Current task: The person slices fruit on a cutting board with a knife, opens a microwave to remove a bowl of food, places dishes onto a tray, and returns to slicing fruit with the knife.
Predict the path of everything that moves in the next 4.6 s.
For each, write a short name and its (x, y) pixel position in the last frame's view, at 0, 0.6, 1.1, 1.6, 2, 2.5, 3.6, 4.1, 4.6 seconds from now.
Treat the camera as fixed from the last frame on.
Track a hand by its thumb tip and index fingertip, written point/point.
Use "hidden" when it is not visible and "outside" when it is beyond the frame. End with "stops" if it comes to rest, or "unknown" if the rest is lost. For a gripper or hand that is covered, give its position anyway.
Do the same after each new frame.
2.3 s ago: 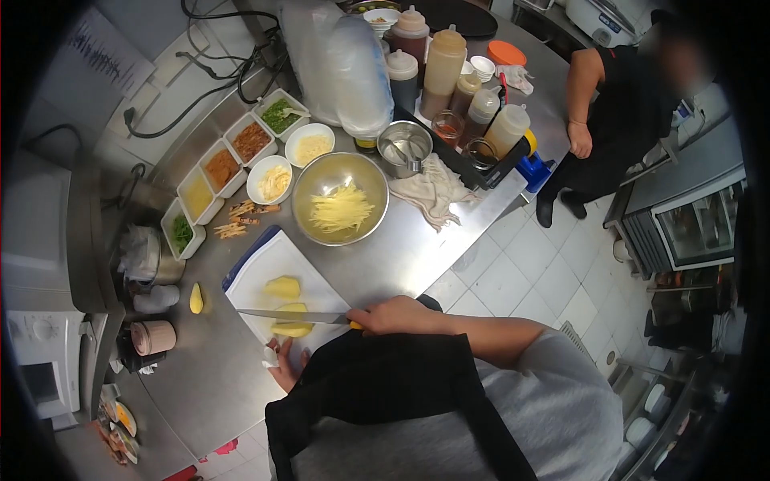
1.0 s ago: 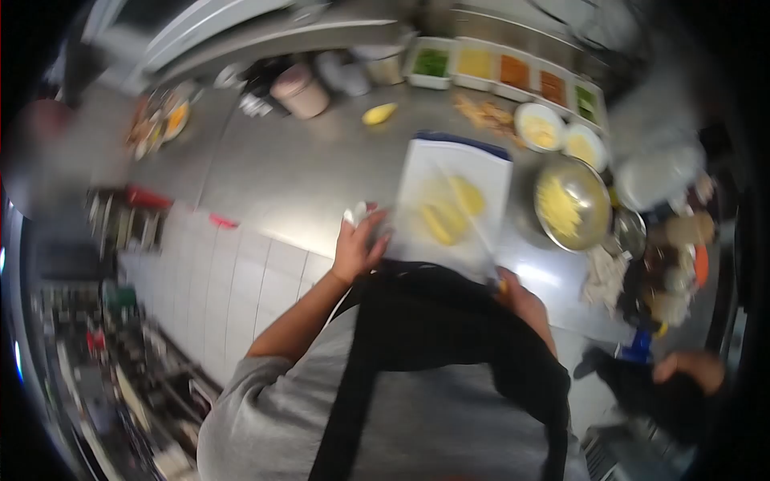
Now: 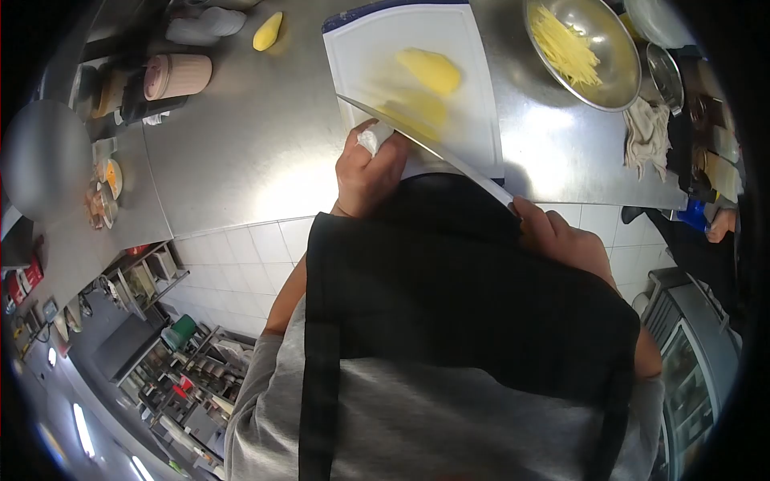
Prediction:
chef's knife with orange handle: (451, 159) (454, 160) (459, 163) (454, 161) (438, 148) (413, 128) (410, 121) (444, 149) (452, 157)
right hand: (525, 235)/(523, 207) (527, 242)/(525, 210) (532, 252)/(528, 212) (532, 256)/(527, 213) (518, 227)/(503, 186) (492, 195)/(481, 162) (484, 175)/(479, 160) (525, 224)/(521, 199) (524, 239)/(522, 205)

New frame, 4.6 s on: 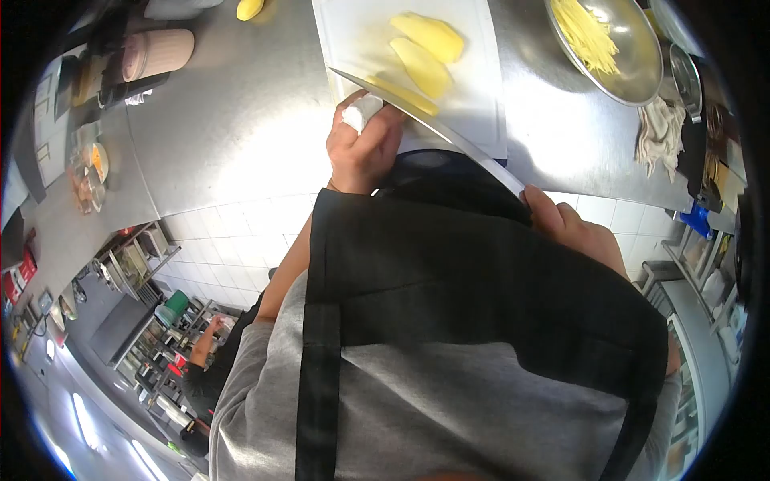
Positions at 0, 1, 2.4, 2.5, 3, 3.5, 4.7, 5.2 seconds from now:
chef's knife with orange handle: (455, 137) (427, 116) (444, 129) (444, 129) (447, 132) (430, 117) (448, 136) (450, 135)
right hand: (530, 232)/(529, 195) (515, 202)/(509, 178) (526, 227)/(525, 187) (525, 227)/(524, 187) (528, 233)/(529, 193) (515, 212)/(515, 183) (524, 234)/(524, 203) (527, 233)/(527, 198)

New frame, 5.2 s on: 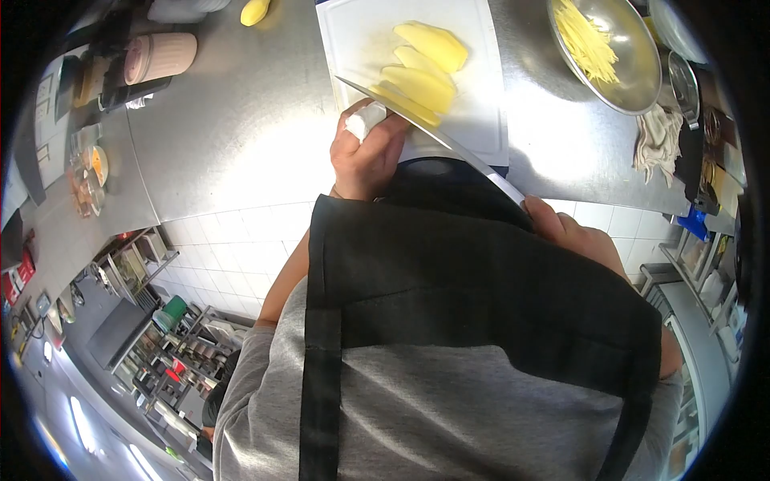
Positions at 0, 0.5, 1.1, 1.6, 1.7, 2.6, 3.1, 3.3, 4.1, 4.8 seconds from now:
chef's knife with orange handle: (454, 146) (447, 141) (419, 110) (428, 123) (433, 135) (438, 133) (417, 116) (403, 102) (434, 133) (430, 127)
right hand: (529, 241)/(529, 207) (528, 242)/(527, 204) (505, 184)/(499, 163) (515, 207)/(512, 184) (519, 222)/(517, 195) (520, 227)/(518, 195) (506, 192)/(496, 168) (490, 169)/(483, 152) (518, 220)/(516, 196) (520, 210)/(516, 189)

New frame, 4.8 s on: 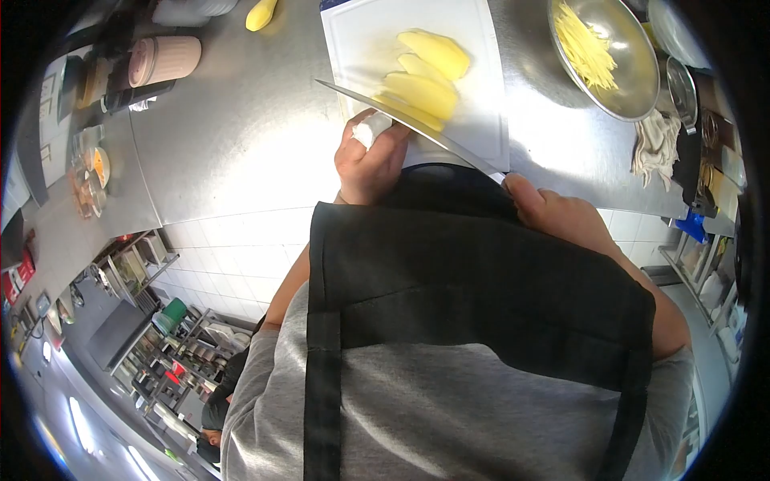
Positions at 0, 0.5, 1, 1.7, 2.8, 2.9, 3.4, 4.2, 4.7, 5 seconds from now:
chef's knife with orange handle: (433, 135) (423, 122) (427, 102) (558, 198) (578, 193) (579, 193) (504, 142) (444, 125) (442, 126) (434, 122)
bunch of thin yellow fruit slices: (423, 90) (423, 90) (423, 90) (427, 91) (438, 60) (438, 59) (431, 55) stops
left hand: (401, 130)/(407, 123) (401, 129)/(411, 121) (403, 129)/(409, 120) (410, 103)/(412, 64) (420, 57)/(432, 39) (421, 57)/(431, 44) (391, 144)/(400, 114) (408, 117)/(380, 95) (404, 115)/(372, 99) (407, 121)/(376, 100)
right hand: (520, 216)/(517, 195) (515, 194)/(510, 175) (503, 153)/(492, 130) (589, 261)/(588, 261) (591, 279)/(590, 274) (590, 276)/(590, 274) (552, 245)/(565, 219) (491, 187)/(497, 169) (484, 193)/(487, 171) (478, 182)/(475, 153)

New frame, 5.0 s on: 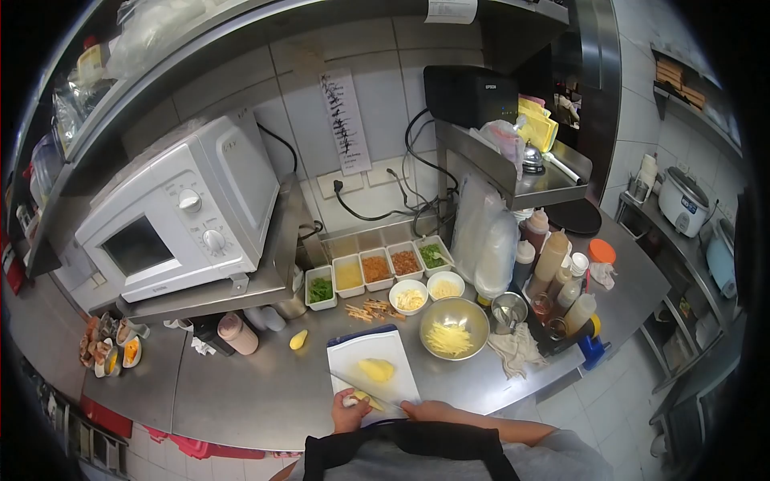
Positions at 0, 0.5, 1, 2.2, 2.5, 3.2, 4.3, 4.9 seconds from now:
chef's knife with orange handle: (379, 397) (378, 396) (413, 363) (424, 355) stops
stack of small white sauce dishes: hidden hidden hidden (576, 264) (579, 284) (569, 282) stops
small white sauce dish: hidden hidden hidden (582, 257) (586, 276) (579, 262) stops
left hand: (367, 398)/(352, 391) (366, 404)/(352, 392) (328, 411)/(321, 405) (500, 383)/(490, 370) (503, 384)/(493, 373) (509, 378)/(495, 367) (495, 378)/(484, 365) (482, 378)/(468, 365)
right hand: (403, 416)/(403, 409) (405, 413)/(404, 408) (433, 391)/(429, 373) (580, 259)/(576, 253) (584, 279)/(581, 275) (581, 261)/(582, 261) (603, 219)/(602, 213) (522, 218)/(508, 208)

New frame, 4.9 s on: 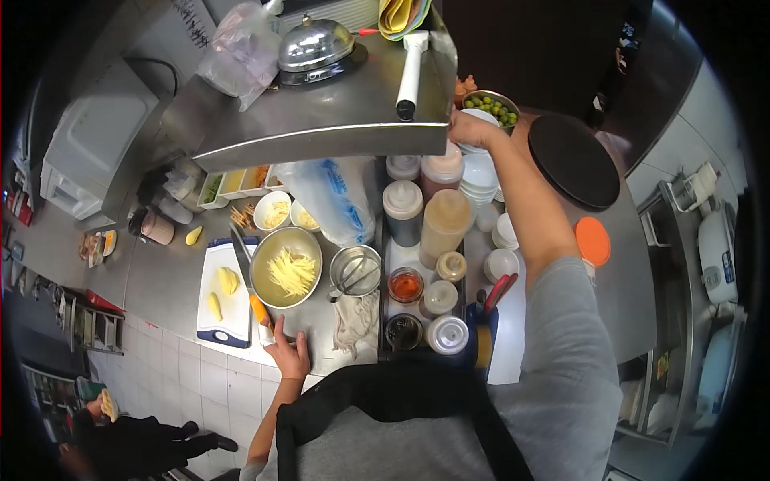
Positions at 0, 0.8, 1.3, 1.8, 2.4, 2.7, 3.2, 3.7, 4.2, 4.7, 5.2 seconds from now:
translucent squeeze bottle of brown seasoning: hidden (458, 131) (583, 234) (560, 264) (558, 262) (558, 261) (559, 257) (521, 177) hidden hidden hidden
left hand: (299, 335)/(279, 317) (298, 335)/(278, 318) (297, 334)/(277, 318) (296, 334)/(276, 318) (296, 334)/(276, 318) (297, 334)/(276, 318) (296, 334)/(277, 317) (298, 332)/(279, 316) (297, 336)/(277, 321) (299, 342)/(280, 325) (218, 392)/(212, 388)
right hand: (439, 144)/(422, 122) (453, 155)/(446, 125) (571, 220)/(586, 207) (539, 274)/(558, 257) (541, 274)/(558, 252) (543, 274)/(559, 250) (540, 267)/(559, 247) (523, 166)/(532, 151) (459, 156)/(452, 132) (541, 148)/(545, 145) (118, 431)/(97, 373)

